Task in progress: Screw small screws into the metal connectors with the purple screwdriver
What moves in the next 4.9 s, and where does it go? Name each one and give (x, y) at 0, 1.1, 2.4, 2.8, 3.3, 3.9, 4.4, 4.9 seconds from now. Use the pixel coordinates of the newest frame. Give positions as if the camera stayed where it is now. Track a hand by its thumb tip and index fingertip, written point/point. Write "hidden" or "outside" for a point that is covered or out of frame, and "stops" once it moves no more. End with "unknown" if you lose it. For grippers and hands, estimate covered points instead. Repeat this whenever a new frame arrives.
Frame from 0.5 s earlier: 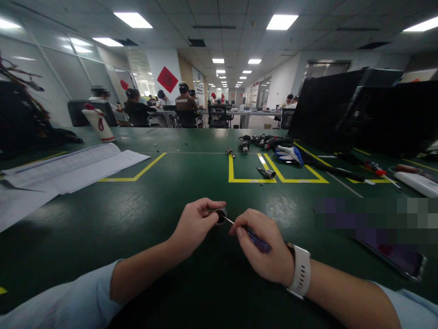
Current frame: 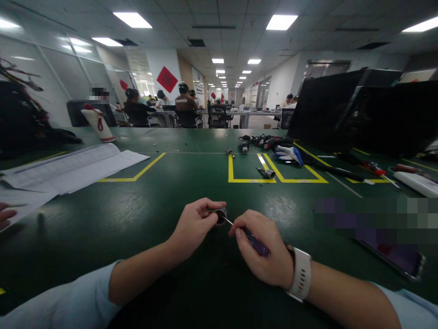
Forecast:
round metal connector: (220, 216) (218, 212) (217, 213) (216, 212) (215, 213) (216, 213) (216, 213) (210, 206)
left hand: (221, 216)/(225, 209) (221, 211)/(221, 202) (222, 212)/(221, 203) (223, 211)/(221, 202) (221, 211)/(220, 202) (221, 211)/(221, 201) (221, 211)/(221, 202) (217, 204)/(215, 197)
right hand: (240, 233)/(232, 237) (244, 243)/(246, 253) (238, 231)/(231, 235) (235, 237)/(229, 239) (236, 235)/(229, 237) (235, 236)/(228, 238) (233, 236)/(227, 238) (230, 236)/(226, 245)

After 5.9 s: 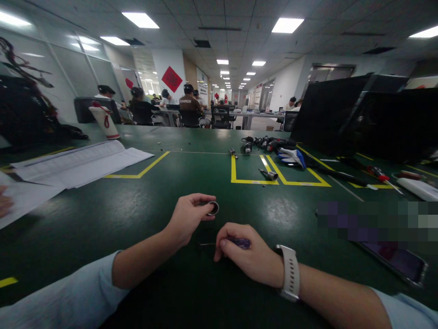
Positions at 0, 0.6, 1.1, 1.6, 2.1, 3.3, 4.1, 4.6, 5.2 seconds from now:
purple screwdriver: (233, 243) (256, 219) (251, 224) (251, 228) (252, 232) (281, 169) (280, 171) (253, 171) (240, 180)
round metal connector: (212, 207) (213, 209) (217, 210) (217, 211) (216, 211) (253, 172) (259, 172) (253, 175) (235, 181)
left hand: (219, 204)/(217, 199) (217, 209)/(218, 198) (222, 212)/(221, 199) (221, 212)/(221, 200) (220, 211)/(220, 201) (257, 177)/(254, 164) (255, 184)/(255, 184) (249, 200)/(249, 200) (228, 203)/(232, 182)
right hand: (222, 244)/(217, 253) (244, 214)/(240, 221) (238, 219)/(233, 227) (238, 223)/(232, 230) (240, 226)/(234, 235) (277, 171)/(274, 167) (273, 168)/(274, 168) (252, 176)/(247, 174) (232, 183)/(233, 177)

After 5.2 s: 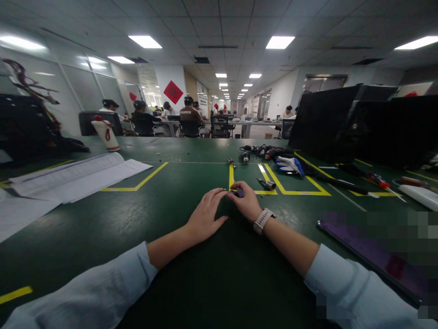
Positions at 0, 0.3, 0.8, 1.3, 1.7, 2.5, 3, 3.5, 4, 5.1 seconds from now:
purple screwdriver: (237, 192) (237, 207) (257, 221) (250, 235) (247, 227) (244, 224) (244, 225) (251, 229) (251, 231) (243, 225)
round metal connector: (233, 193) (227, 200) (216, 215) (219, 223) (220, 228) (218, 226) stops
left hand: (225, 216)/(229, 195) (227, 226)/(235, 215) (224, 222)/(224, 213) (226, 227)/(224, 226) (223, 231)/(225, 231) (227, 229)/(224, 230) (226, 227)/(223, 229) (223, 226)/(225, 227) (222, 224)/(224, 226) (226, 226)/(223, 227)
right hand: (229, 195)/(231, 189) (223, 214)/(227, 204) (247, 209)/(245, 226) (235, 232)/(234, 236) (240, 224)/(238, 230) (240, 220)/(238, 225) (239, 221)/(237, 226) (237, 226)/(235, 232) (238, 227)/(235, 232) (241, 220)/(239, 225)

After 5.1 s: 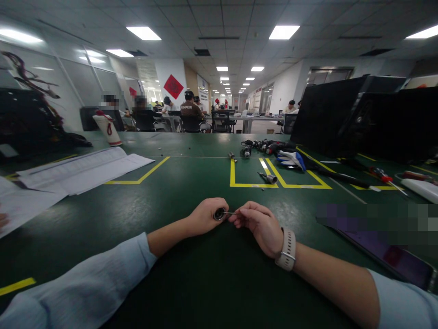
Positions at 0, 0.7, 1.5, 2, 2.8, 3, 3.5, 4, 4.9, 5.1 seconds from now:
right hand: (241, 210)/(239, 215) (240, 209)/(240, 213) (240, 209)/(239, 215) (238, 210)/(237, 214) (235, 216)/(230, 219) (235, 216)/(230, 217) (237, 215)/(234, 221) (238, 213)/(238, 220) (239, 209)/(238, 215) (238, 211)/(236, 216)

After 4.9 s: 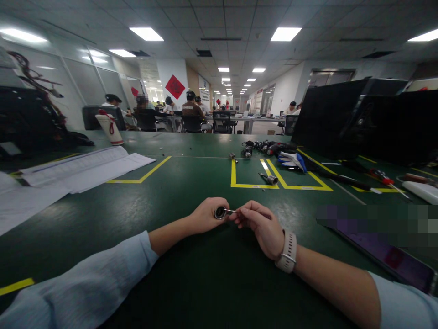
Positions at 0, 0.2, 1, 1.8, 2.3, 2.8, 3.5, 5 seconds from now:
purple screwdriver: (244, 213) (245, 214) (243, 214) (250, 218) (245, 213) (244, 212) (256, 209) (262, 176)
round metal connector: (220, 212) (219, 213) (220, 212) (219, 210) (219, 212) (219, 213) (218, 207) (252, 177)
left hand: (231, 218)/(225, 218) (233, 218)/(225, 218) (228, 218)/(225, 217) (228, 215)/(224, 214) (231, 217)/(225, 217) (230, 219)/(225, 218) (231, 215)/(223, 211) (226, 208)/(228, 188)
right hand: (241, 209)/(239, 215) (239, 211)/(237, 216) (239, 210)/(237, 215) (236, 214)/(232, 219) (240, 209)/(238, 215) (240, 208)/(237, 212) (250, 202)/(248, 210) (257, 179)/(256, 176)

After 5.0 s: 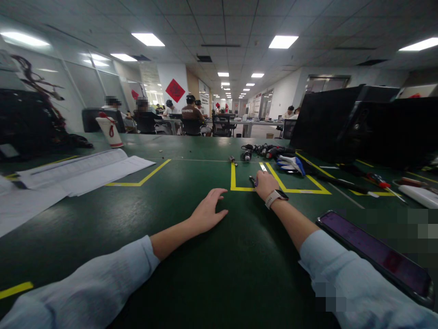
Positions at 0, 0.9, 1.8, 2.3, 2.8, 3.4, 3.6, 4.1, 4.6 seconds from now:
purple screwdriver: (261, 179) (274, 175) (252, 218) (251, 221) (247, 228) (253, 218) (265, 209) (261, 214) (260, 214)
round metal connector: hidden (274, 178) (222, 218) (225, 223) (227, 221) (223, 218) (221, 211) stops
left hand: (227, 211)/(228, 192) (226, 210)/(230, 194) (224, 224)/(230, 212) (219, 227)/(233, 222) (227, 228)/(235, 227) (222, 224)/(234, 223) (219, 215)/(226, 203) stops
right hand: (257, 182)/(256, 179) (268, 175)/(271, 173) (239, 216)/(239, 218) (240, 223)/(236, 219) (240, 234)/(235, 228) (242, 216)/(238, 215) (253, 205)/(252, 219) (252, 209)/(254, 224) (249, 212)/(251, 228)

